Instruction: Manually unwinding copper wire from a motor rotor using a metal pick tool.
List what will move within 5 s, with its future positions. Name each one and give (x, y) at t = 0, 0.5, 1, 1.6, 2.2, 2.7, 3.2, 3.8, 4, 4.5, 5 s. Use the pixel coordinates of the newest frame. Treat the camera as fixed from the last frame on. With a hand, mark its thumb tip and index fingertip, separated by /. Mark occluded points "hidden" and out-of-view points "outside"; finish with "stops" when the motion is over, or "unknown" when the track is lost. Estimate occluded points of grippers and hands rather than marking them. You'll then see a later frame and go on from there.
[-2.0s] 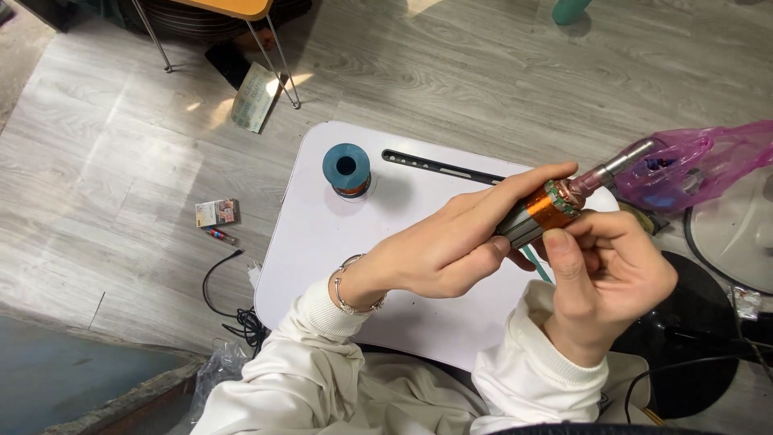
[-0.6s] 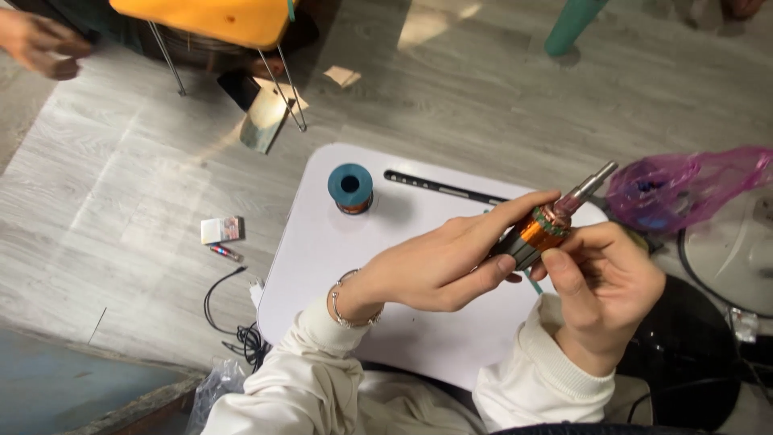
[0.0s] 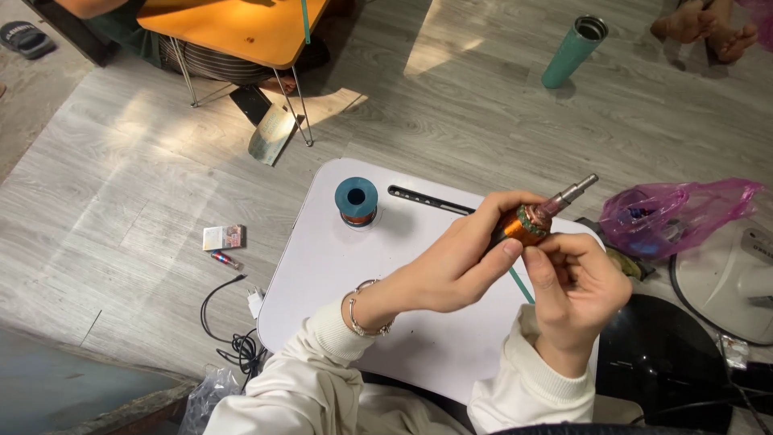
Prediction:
copper-wound motor rotor with steel shaft: (524, 226) (521, 231) (519, 231) (511, 237) (521, 236) (515, 232) (521, 240) (520, 248) (521, 249) (520, 238) (519, 241)
left hand: (516, 241)/(540, 201) (511, 245)/(539, 207) (509, 245)/(537, 208) (504, 252)/(535, 214) (512, 249)/(546, 215) (527, 256)/(538, 206) (527, 261)/(534, 209) (501, 254)/(526, 219) (492, 238)/(526, 217) (509, 230)/(523, 213) (501, 244)/(521, 219)
right hand: (532, 244)/(537, 252) (531, 251)/(537, 253) (532, 250)/(536, 254) (527, 256)/(530, 256) (532, 256)/(533, 252) (529, 250)/(531, 252) (524, 260)/(560, 184) (511, 264)/(527, 204) (510, 264)/(527, 207) (511, 249)/(554, 199) (508, 258)/(532, 221)

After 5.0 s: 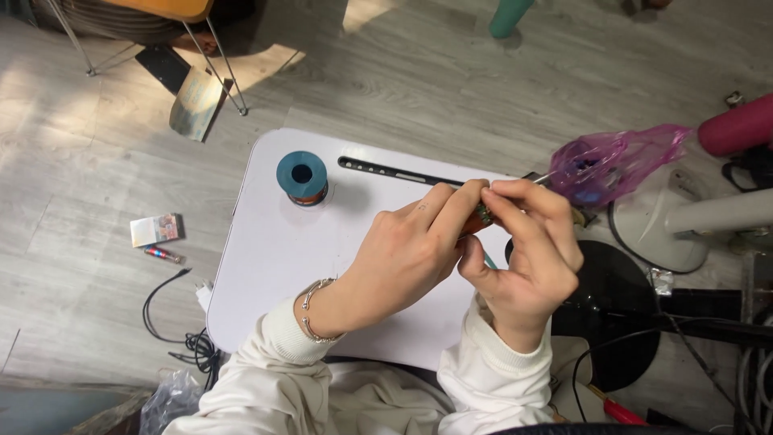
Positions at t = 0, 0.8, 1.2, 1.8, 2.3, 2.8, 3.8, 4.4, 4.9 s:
copper-wound motor rotor with steel shaft: (477, 216) (476, 213) (475, 212) (454, 191) (459, 180) (463, 192) (496, 222) (462, 200) (459, 194)
left hand: (459, 219)/(478, 192) (460, 213)/(473, 193) (461, 214)/(471, 192) (460, 206)/(475, 162) (474, 202)/(476, 150) (468, 209)/(471, 158) (494, 233)/(498, 193) (475, 218)/(461, 171) (473, 219)/(452, 167)
right hand: (468, 239)/(490, 193) (479, 228)/(489, 189) (471, 227)/(490, 191) (481, 221)/(482, 171) (471, 207)/(475, 219) (501, 200)/(506, 171) (494, 239)/(498, 188) (502, 217)/(497, 182) (481, 223)/(475, 208)

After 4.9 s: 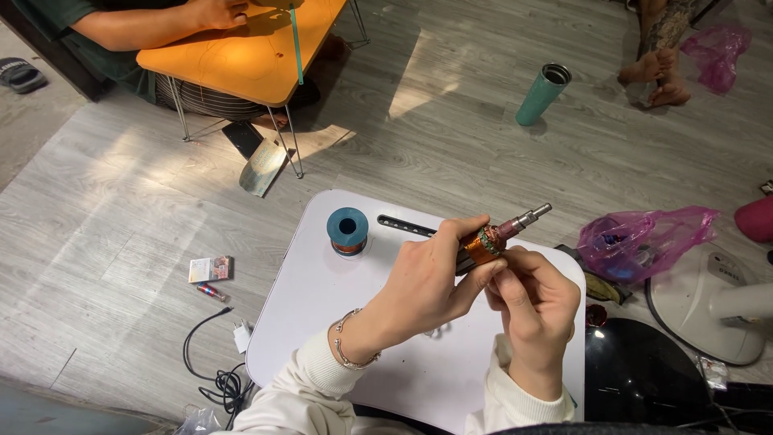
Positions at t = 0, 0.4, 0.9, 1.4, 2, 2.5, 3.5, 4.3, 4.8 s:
copper-wound motor rotor with steel shaft: (483, 245) (483, 248) (483, 248) (477, 246) (471, 247) (483, 244) (493, 211) (493, 215) (490, 229)
left hand: (495, 266)/(478, 222) (496, 271)/(484, 231) (494, 270)/(486, 234) (489, 266)/(484, 232) (484, 267)/(478, 231) (496, 266)/(483, 231) (505, 224)/(489, 206) (498, 221)/(502, 210) (494, 233)/(501, 218)
right hand: (503, 272)/(497, 259) (494, 269)/(492, 274) (492, 267)/(496, 277) (490, 254)/(487, 264) (493, 251)/(489, 253) (497, 271)/(496, 240) (370, 337)/(364, 343) (512, 244)/(540, 216) (496, 249)/(496, 255)

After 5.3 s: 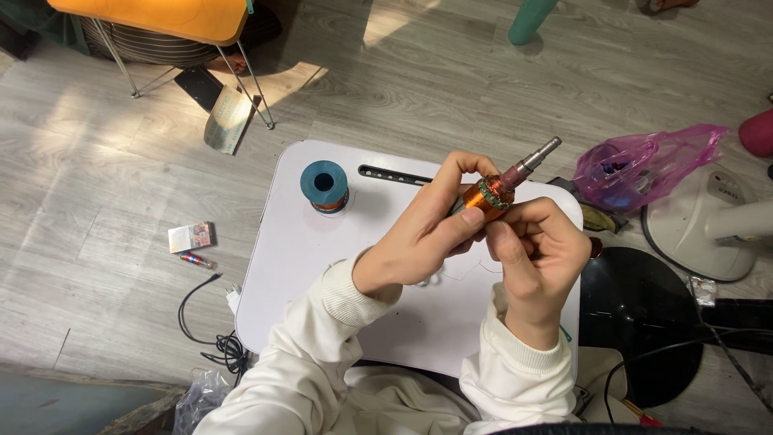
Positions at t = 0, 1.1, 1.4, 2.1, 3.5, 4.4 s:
copper-wound motor rotor with steel shaft: (486, 197) (496, 191) (489, 196) (488, 196) (454, 186) (479, 199)
left hand: (481, 212)/(499, 181) (476, 203)/(510, 171) (476, 210)/(507, 169) (470, 219)/(508, 183) (467, 206)/(478, 165) (460, 211)/(500, 172)
right hand: (492, 217)/(496, 223) (499, 209)/(504, 215) (489, 213)/(496, 217) (492, 216)/(498, 227) (493, 243)/(496, 194) (492, 218)/(496, 229)

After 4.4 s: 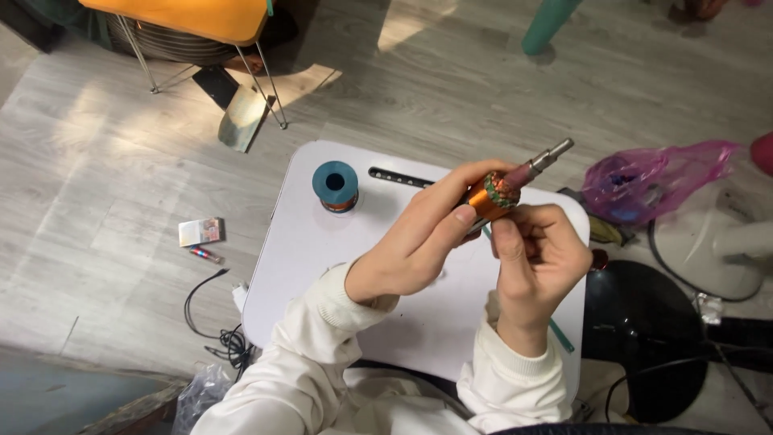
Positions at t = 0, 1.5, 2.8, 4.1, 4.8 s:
copper-wound motor rotor with steel shaft: (492, 197) (498, 203) (495, 209) (480, 204) (481, 237)
left hand: (474, 206)/(513, 170) (481, 225)/(518, 173) (479, 218)/(525, 190) (475, 213)/(494, 182) (473, 256)/(489, 212)
right hand: (503, 217)/(506, 228) (508, 218)/(510, 223) (498, 225)/(499, 239) (515, 186)/(500, 163) (447, 37)/outside

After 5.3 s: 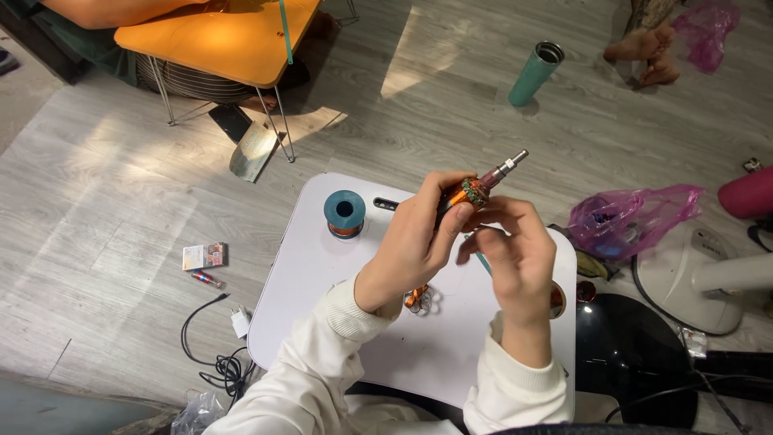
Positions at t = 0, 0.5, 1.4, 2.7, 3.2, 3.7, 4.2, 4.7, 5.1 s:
copper-wound motor rotor with steel shaft: (466, 197) (482, 210) (485, 216) (487, 216) (490, 218) (489, 218) (496, 214) (489, 221) (489, 221)
left hand: (467, 205)/(473, 176) (476, 208)/(491, 186) (478, 225)/(498, 190) (483, 228)/(503, 193) (476, 225)/(508, 193) (482, 231)/(509, 200) (481, 221)/(509, 185) (479, 240)/(502, 197) (483, 238)/(506, 200)
right hand: (485, 227)/(480, 202) (489, 224)/(488, 236) (492, 231)/(489, 240) (491, 229)/(487, 240) (493, 233)/(492, 241) (493, 232)/(491, 241) (497, 232)/(496, 242) (492, 235)/(492, 244) (490, 238)/(488, 249)

